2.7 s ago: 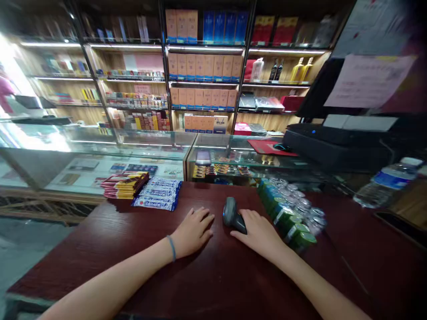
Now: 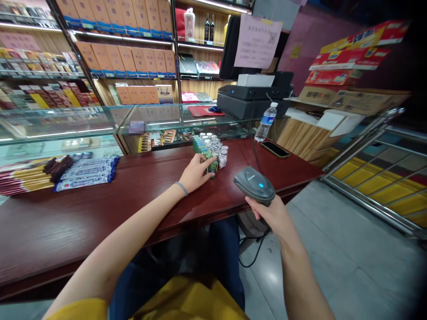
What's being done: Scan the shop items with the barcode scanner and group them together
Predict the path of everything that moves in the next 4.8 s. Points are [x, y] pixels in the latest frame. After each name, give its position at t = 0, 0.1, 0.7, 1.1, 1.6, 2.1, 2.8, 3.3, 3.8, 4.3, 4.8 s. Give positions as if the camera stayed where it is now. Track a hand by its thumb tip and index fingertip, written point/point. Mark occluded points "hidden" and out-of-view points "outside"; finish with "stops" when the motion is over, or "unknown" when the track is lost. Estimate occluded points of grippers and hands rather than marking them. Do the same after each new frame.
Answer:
gray handheld barcode scanner: [256, 187] [256, 188] [238, 155] [183, 141] [176, 158] [183, 154] [185, 158] [187, 155] [187, 155] [207, 131] [247, 159]
green gum pack: [212, 166] [212, 166] [188, 162] [142, 148] [139, 150] [131, 149] [122, 149] stops
left hand: [212, 174]/[217, 158] [212, 174]/[217, 160] [181, 167]/[179, 161] [138, 155]/[130, 152] [135, 156]/[128, 152] [126, 152]/[121, 147] [121, 148]/[124, 143] [122, 151]/[125, 146] [123, 151]/[123, 142] [155, 151]/[154, 143] [209, 167]/[213, 154]
right hand: [245, 196]/[255, 206] [245, 198]/[256, 207] [226, 168]/[234, 176] [179, 154]/[185, 158] [175, 169]/[176, 165] [181, 164]/[182, 162] [180, 169]/[187, 171] [182, 166]/[194, 170] [183, 164]/[193, 169] [202, 144]/[202, 146] [239, 171]/[244, 178]

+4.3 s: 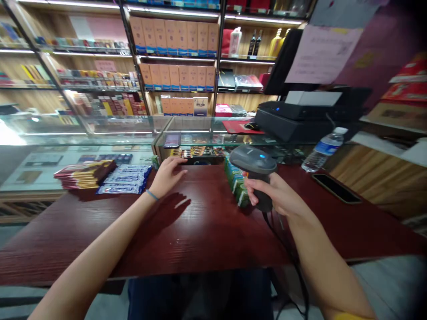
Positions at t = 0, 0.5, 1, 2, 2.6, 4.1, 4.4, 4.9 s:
gray handheld barcode scanner: [255, 164] [313, 214] [312, 219] [228, 179] [224, 191] [228, 186] stops
green gum pack: [244, 197] [248, 198] [244, 198] [180, 168] [180, 170] [152, 163] stops
left hand: [186, 171]/[187, 161] [244, 201]/[252, 187] [242, 203]/[247, 194] [174, 171]/[175, 164] [177, 175]/[176, 168] [155, 165]/[149, 160] [157, 165]/[151, 160] [159, 161]/[151, 149]
right hand: [247, 180]/[244, 179] [297, 230]/[303, 240] [299, 236]/[303, 241] [222, 195]/[226, 200] [219, 208]/[223, 205] [220, 204]/[230, 208] [220, 204]/[232, 209] [226, 198]/[231, 203]

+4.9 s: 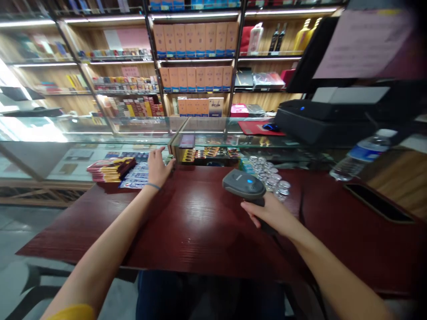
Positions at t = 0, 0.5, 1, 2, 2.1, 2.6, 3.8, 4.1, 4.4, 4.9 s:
gray handheld barcode scanner: [245, 187] [323, 199] [328, 217] [240, 184] [241, 186] [242, 192] [247, 186] [248, 185] [268, 176] [304, 164]
green gum pack: hidden [258, 194] [254, 196] [192, 167] [190, 166] [191, 167] [166, 168] stops
left hand: [175, 160]/[168, 148] [253, 196]/[260, 183] [257, 201]/[260, 192] [186, 173]/[184, 167] [185, 173]/[183, 166] [185, 173]/[184, 168] [165, 168]/[169, 165] [167, 169]/[168, 162] [170, 165]/[169, 156] [255, 195]/[261, 179]
right hand: [241, 202]/[247, 207] [307, 217]/[312, 225] [313, 236]/[308, 232] [234, 201]/[240, 208] [234, 203]/[246, 215] [235, 208]/[244, 214] [239, 201]/[249, 217] [239, 200]/[250, 215] [257, 193]/[262, 201] [291, 181]/[285, 179]

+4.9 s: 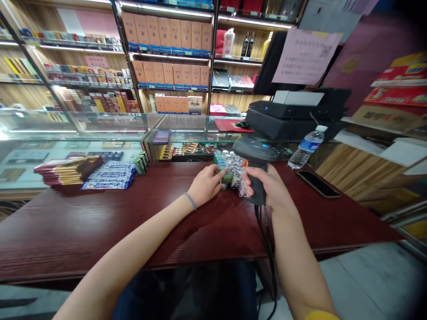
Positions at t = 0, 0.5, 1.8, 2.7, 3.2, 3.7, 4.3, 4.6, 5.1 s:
gray handheld barcode scanner: [256, 152] [250, 155] [212, 180] [211, 181] [212, 180] [218, 175] [268, 152] [276, 150] [276, 151]
green gum pack: [228, 178] [225, 183] [164, 166] [140, 156] [135, 167] stops
left hand: [224, 185]/[229, 170] [225, 189]/[229, 184] [159, 166]/[159, 167] [136, 159]/[129, 155] [136, 170]/[135, 162] [136, 170]/[137, 165] [200, 173]/[205, 165] [226, 176]/[230, 165] [222, 180]/[227, 176]
right hand: [246, 168]/[243, 167] [240, 169]/[239, 169] [205, 195]/[214, 201] [204, 197]/[213, 202] [205, 194]/[214, 202] [209, 191]/[217, 198] [256, 165]/[255, 163] [265, 162]/[264, 160] [262, 162]/[261, 160]

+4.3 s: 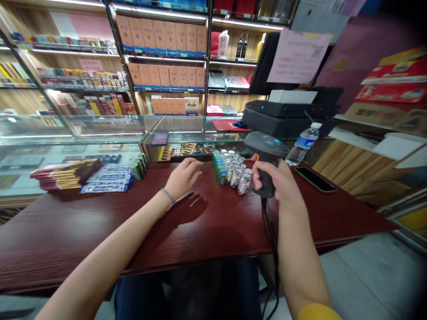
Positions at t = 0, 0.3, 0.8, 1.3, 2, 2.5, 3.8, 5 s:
gray handheld barcode scanner: [266, 148] [274, 147] [274, 147] [249, 152] [212, 177] [212, 178] [220, 172] [251, 153]
green gum pack: [221, 175] [224, 174] [222, 176] [180, 163] [162, 165] [162, 165] [128, 173] hidden
left hand: [200, 172]/[204, 165] [226, 175]/[229, 164] [222, 179]/[226, 174] [174, 170]/[169, 164] [158, 171]/[153, 167] [159, 171]/[153, 167] [130, 173]/[134, 168] [157, 167]/[156, 156]
right hand: [255, 162]/[254, 160] [263, 159]/[263, 157] [261, 159]/[260, 157] [236, 166]/[236, 166] [206, 191]/[216, 198] [207, 193]/[215, 199] [212, 185]/[221, 196] [239, 166]/[240, 165]

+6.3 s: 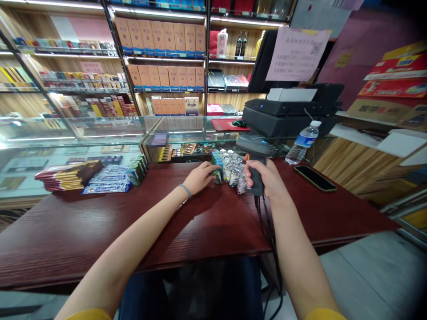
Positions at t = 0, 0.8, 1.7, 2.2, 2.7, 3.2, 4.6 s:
gray handheld barcode scanner: [256, 149] [234, 160] [212, 181] [219, 170] [223, 167] [229, 164] [249, 149]
green gum pack: [218, 175] [156, 166] [153, 166] [124, 158] [122, 178] [125, 180] [130, 179]
left hand: [214, 176]/[221, 168] [155, 173]/[153, 166] [152, 172]/[150, 166] [123, 159]/[122, 148] [124, 178]/[122, 172] [127, 179]/[126, 177] [218, 174]/[222, 159]
right hand: [245, 161]/[246, 161] [223, 173]/[223, 172] [206, 195]/[215, 203] [210, 184]/[218, 193] [213, 180]/[222, 190] [217, 177]/[224, 185] [240, 160]/[240, 160]

